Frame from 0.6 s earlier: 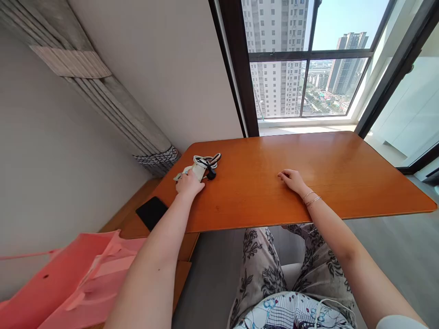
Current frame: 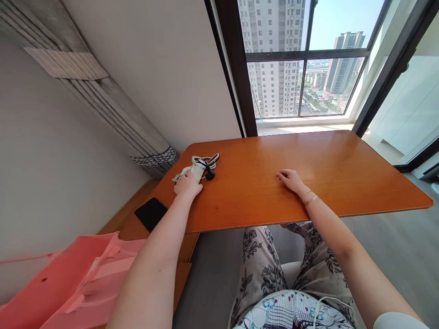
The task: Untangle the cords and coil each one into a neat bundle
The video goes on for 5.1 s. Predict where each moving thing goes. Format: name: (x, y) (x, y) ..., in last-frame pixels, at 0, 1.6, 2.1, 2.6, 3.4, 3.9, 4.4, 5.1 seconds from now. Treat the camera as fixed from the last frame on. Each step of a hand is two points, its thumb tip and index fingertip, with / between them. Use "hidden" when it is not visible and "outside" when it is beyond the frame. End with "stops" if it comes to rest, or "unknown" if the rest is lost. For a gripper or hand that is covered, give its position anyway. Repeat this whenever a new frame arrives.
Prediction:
cream power strip with black cord: (196, 173) (197, 176) (201, 176) (217, 177) (265, 182) (264, 184) (264, 185) (272, 179)
white power strip with white cord: (186, 172) (186, 174) (190, 173) (202, 177) (245, 178) (240, 181) (248, 170) (257, 166)
left hand: (201, 185)/(191, 171) (203, 183)/(190, 172) (209, 183)/(197, 172) (223, 184)/(212, 172) (270, 194)/(261, 176) (264, 166)/(259, 163) (270, 168)/(271, 155) (286, 170)/(281, 150)

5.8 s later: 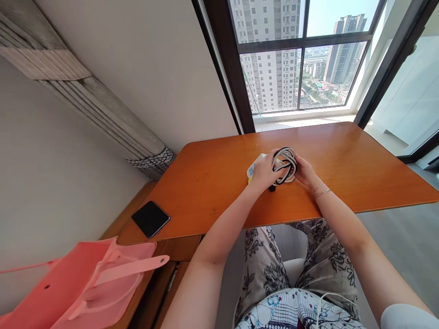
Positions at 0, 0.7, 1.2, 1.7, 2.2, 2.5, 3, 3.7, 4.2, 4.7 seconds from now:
cream power strip with black cord: (277, 170) (278, 171) (278, 170) (273, 170) (270, 171) (268, 173) (268, 173) (267, 173) stops
white power strip with white cord: (254, 166) (254, 171) (255, 168) (252, 166) (257, 164) (261, 160) (261, 159) (264, 158) stops
left hand: (282, 169)/(280, 150) (289, 174)/(285, 157) (280, 174)/(284, 157) (276, 170)/(275, 166) (269, 168)/(268, 172) (264, 168)/(263, 171) (261, 169)/(259, 168) (253, 168)/(249, 167) (253, 169)/(247, 176) (240, 162)/(242, 171)
right hand: (294, 152)/(285, 156) (291, 156)/(286, 159) (291, 156)/(291, 162) (290, 158)/(293, 164) (296, 153)/(294, 158) (293, 157)/(296, 155) (292, 162)/(288, 160) (286, 162)/(285, 163) (281, 169)/(280, 168) (315, 146)/(312, 148)

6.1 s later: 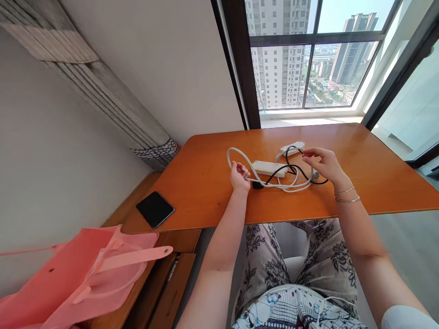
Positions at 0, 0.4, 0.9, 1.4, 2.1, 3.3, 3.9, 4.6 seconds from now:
cream power strip with black cord: (270, 169) (267, 170) (275, 170) (275, 165) (315, 162) (263, 175) (223, 172) (222, 173)
left hand: (233, 158)/(239, 166) (235, 158)/(240, 167) (239, 154)/(249, 162) (255, 159)/(259, 169) (233, 166)/(224, 166) (259, 162)/(257, 157) (196, 164)/(206, 156) (205, 168)/(206, 160)
right hand: (302, 158)/(301, 152) (286, 157)/(285, 161) (297, 128)/(301, 136) (296, 109)/(297, 120) (340, 90)/(324, 103) unknown

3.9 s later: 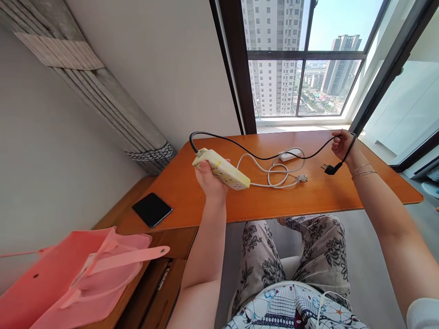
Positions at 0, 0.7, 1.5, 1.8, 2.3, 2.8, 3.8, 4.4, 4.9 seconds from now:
cream power strip with black cord: (224, 170) (223, 171) (232, 174) (237, 176) (242, 179) (248, 181) (253, 183) (250, 184) (249, 187)
left hand: (201, 160)/(208, 155) (209, 164)/(208, 158) (224, 166)/(221, 161) (233, 168)/(228, 164) (241, 170)/(235, 167) (249, 172)/(243, 169) (250, 173)/(245, 170) (248, 168)/(243, 167) (248, 166)/(244, 163)
right hand: (337, 125)/(334, 134) (298, 151)/(292, 149) (284, 186)/(287, 186) (278, 199)/(292, 198) (277, 191)/(286, 191) (274, 192)/(281, 189) (295, 126)/(290, 129) (314, 147)/(313, 142) (314, 160)/(313, 160)

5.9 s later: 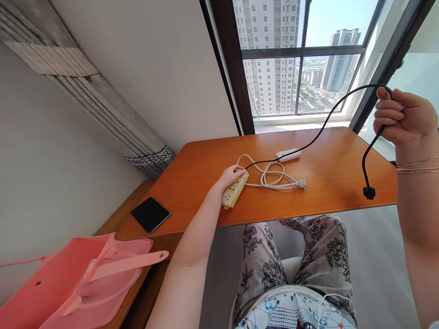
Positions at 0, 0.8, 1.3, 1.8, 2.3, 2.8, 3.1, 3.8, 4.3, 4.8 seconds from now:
left hand: (246, 172)/(244, 171) (298, 204)/(299, 201) (271, 174)/(265, 143) (274, 182)/(279, 150) (285, 193)/(290, 177) (264, 192)/(265, 195) (237, 164)/(247, 163) (273, 176)/(281, 177) (257, 183)/(256, 188) (261, 165)/(260, 173)
right hand: (388, 96)/(378, 99) (338, 109)/(339, 116) (297, 165)/(294, 170) (285, 176)/(278, 181) (281, 175)/(282, 179) (287, 168)/(292, 171) (278, 182)/(276, 177) (276, 174)/(269, 169) (273, 174)/(273, 176) (276, 160)/(274, 162)

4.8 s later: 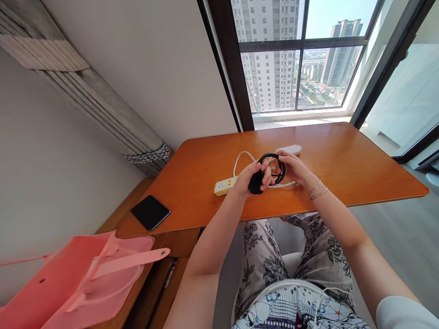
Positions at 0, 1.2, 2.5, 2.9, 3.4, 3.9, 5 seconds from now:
cream power strip with black cord: (230, 186) (280, 197) (293, 185) (296, 179) (285, 160) (280, 174) (279, 177)
left hand: (261, 162)/(261, 171) (262, 147)/(263, 149) (262, 172)/(255, 182) (265, 184)/(258, 188) (263, 196)/(263, 197) (261, 189)/(257, 192) (271, 161)/(269, 157)
right hand: (276, 157)/(274, 159) (255, 158)/(260, 163) (286, 182)/(266, 165) (283, 189)/(275, 177) (281, 176)/(270, 168) (276, 187)/(268, 170) (271, 161)/(267, 157)

